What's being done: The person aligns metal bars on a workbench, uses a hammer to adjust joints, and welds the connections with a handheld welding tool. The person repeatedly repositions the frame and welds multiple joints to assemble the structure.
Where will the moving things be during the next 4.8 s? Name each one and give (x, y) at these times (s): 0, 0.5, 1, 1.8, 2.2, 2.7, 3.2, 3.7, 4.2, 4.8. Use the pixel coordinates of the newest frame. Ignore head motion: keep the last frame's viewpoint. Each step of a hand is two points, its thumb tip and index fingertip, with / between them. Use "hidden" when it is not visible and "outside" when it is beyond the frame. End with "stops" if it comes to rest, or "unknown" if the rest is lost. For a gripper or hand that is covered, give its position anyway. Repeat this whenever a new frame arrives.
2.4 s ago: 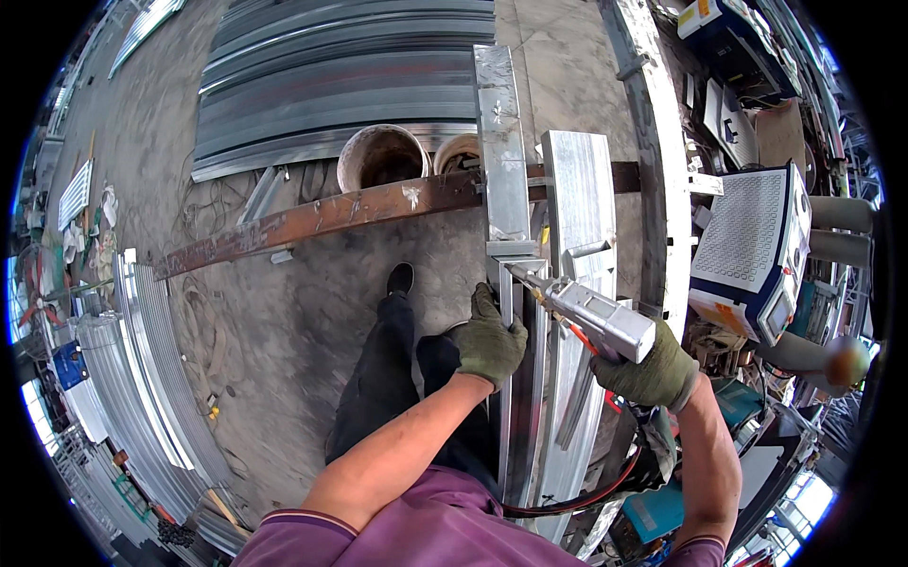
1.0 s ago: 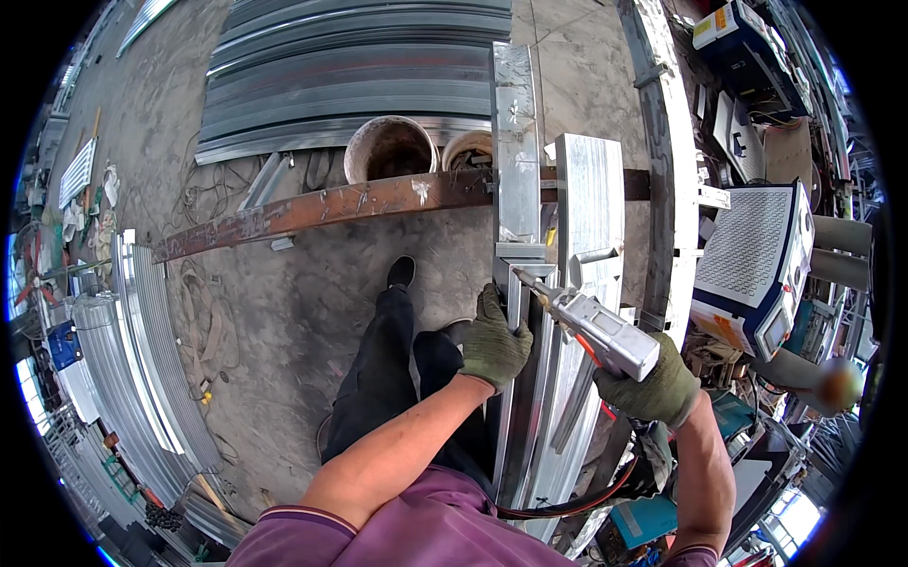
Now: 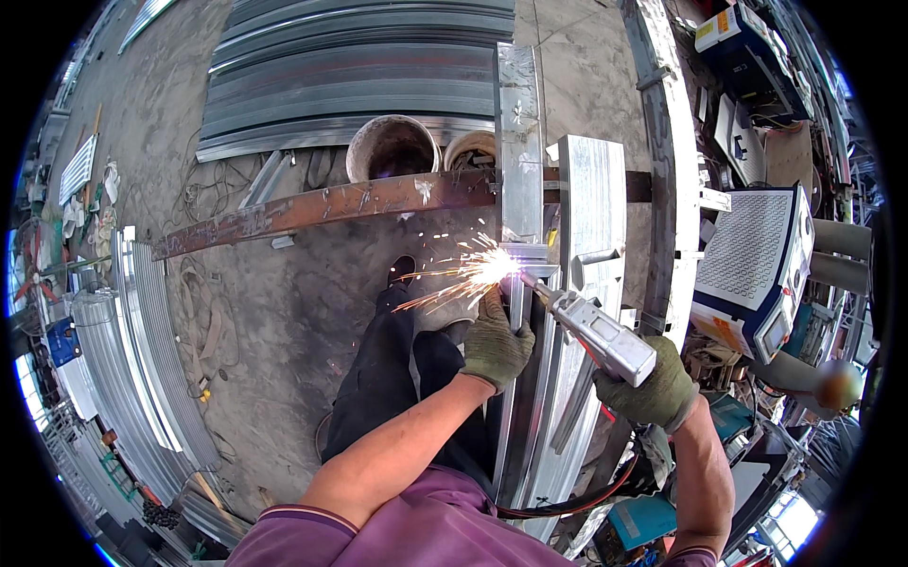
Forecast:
silver handheld welding gun: (602, 337) (602, 340) (602, 343) (604, 347) (601, 348) (607, 351) (600, 346) (628, 373) (602, 440) (558, 451)
left hand: (521, 322)/(487, 281) (522, 322)/(487, 283) (519, 321)/(485, 282) (519, 317)/(484, 282) (516, 319)/(486, 285) (520, 320)/(482, 283) (522, 322)/(483, 284) (520, 353)/(489, 326) (549, 527)/(558, 496) (441, 458)/(470, 425)
right hand: (603, 379)/(603, 362) (604, 380)/(604, 361) (601, 383)/(607, 361) (603, 388)/(609, 363) (602, 392)/(606, 365) (608, 389)/(607, 354) (602, 387)/(602, 357) (606, 413)/(614, 385) (579, 468)/(590, 451) (505, 411)/(542, 416)

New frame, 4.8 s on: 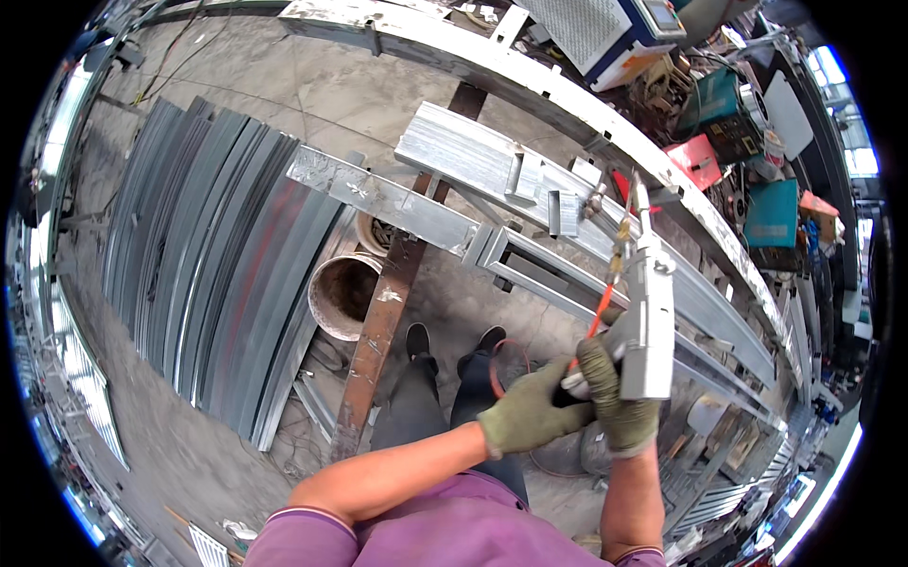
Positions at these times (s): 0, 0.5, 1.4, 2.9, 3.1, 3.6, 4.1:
silver handheld welding gun: (647, 319) (552, 349) (486, 366) (479, 363) (477, 363) (473, 367) (468, 369)
left hand: (596, 412)/(588, 371) (498, 431)/(471, 397) (432, 430)/(405, 397) (421, 425)/(393, 394) (420, 427)/(392, 395) (417, 429)/(389, 397) (414, 430)/(384, 401)
right hand: (585, 351)/(609, 320) (507, 372)/(511, 357) (433, 386)/(440, 373) (426, 382)/(433, 368) (424, 381)/(431, 368) (420, 384)/(427, 370) (414, 387)/(424, 372)

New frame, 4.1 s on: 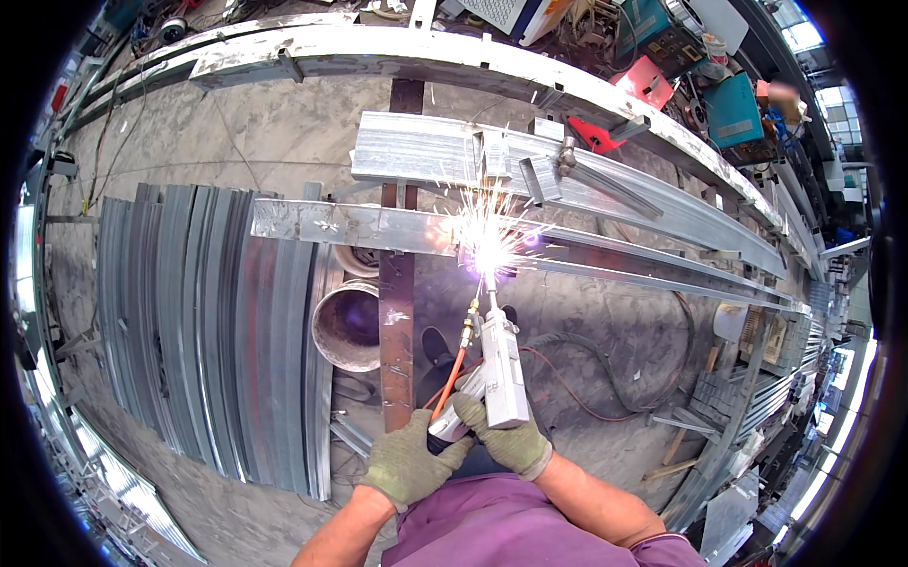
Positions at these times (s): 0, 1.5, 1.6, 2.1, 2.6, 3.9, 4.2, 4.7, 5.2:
silver handheld welding gun: (501, 369) (431, 330) (430, 330) (433, 330) (431, 334) (361, 312) (428, 229) (695, 144) (706, 132)
left hand: (469, 445)/(429, 426) (402, 406)/(401, 390) (400, 406)/(401, 395) (400, 404)/(402, 392) (400, 409)/(398, 394) (389, 420)/(400, 399) (521, 383)/(501, 344) (547, 343)/(530, 336) (642, 285)/(620, 284)
right hand: (456, 407)/(460, 386) (405, 366)/(421, 360) (405, 364)/(420, 360) (407, 363)/(423, 353) (406, 368)/(425, 359) (420, 471)/(419, 406) (512, 438)/(504, 413) (723, 254)/(721, 253) (718, 225)/(715, 228)

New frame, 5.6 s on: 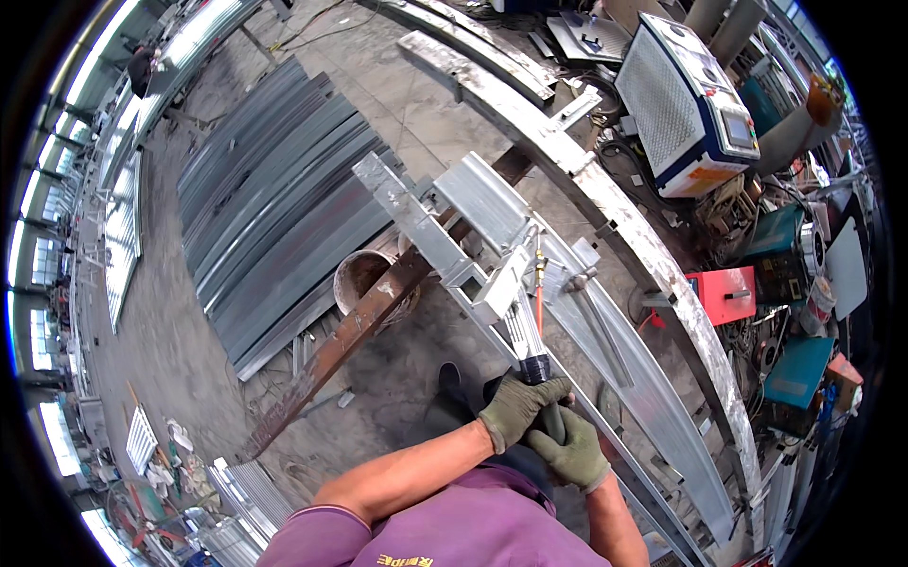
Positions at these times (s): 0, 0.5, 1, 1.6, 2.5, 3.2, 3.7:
silver handheld welding gun: (511, 295) (516, 297) (620, 400) (648, 422) (517, 423) (499, 430) (510, 421)
long narrow rectangular metal frame: (589, 432) (609, 444) (586, 431) (548, 393) (596, 474) (561, 476) (533, 470)
left hand: (569, 382)/(569, 384) (504, 380)/(497, 370) (560, 436)/(570, 408) (573, 451)/(567, 435) (497, 484)/(481, 470) (503, 485)/(481, 471) (508, 470)/(499, 463)
right hand: (538, 436)/(547, 416) (608, 497)/(635, 483) (624, 501)/(628, 498) (635, 513)/(643, 503) (620, 496)/(642, 489) (619, 465)/(636, 449) (572, 485)/(576, 453)

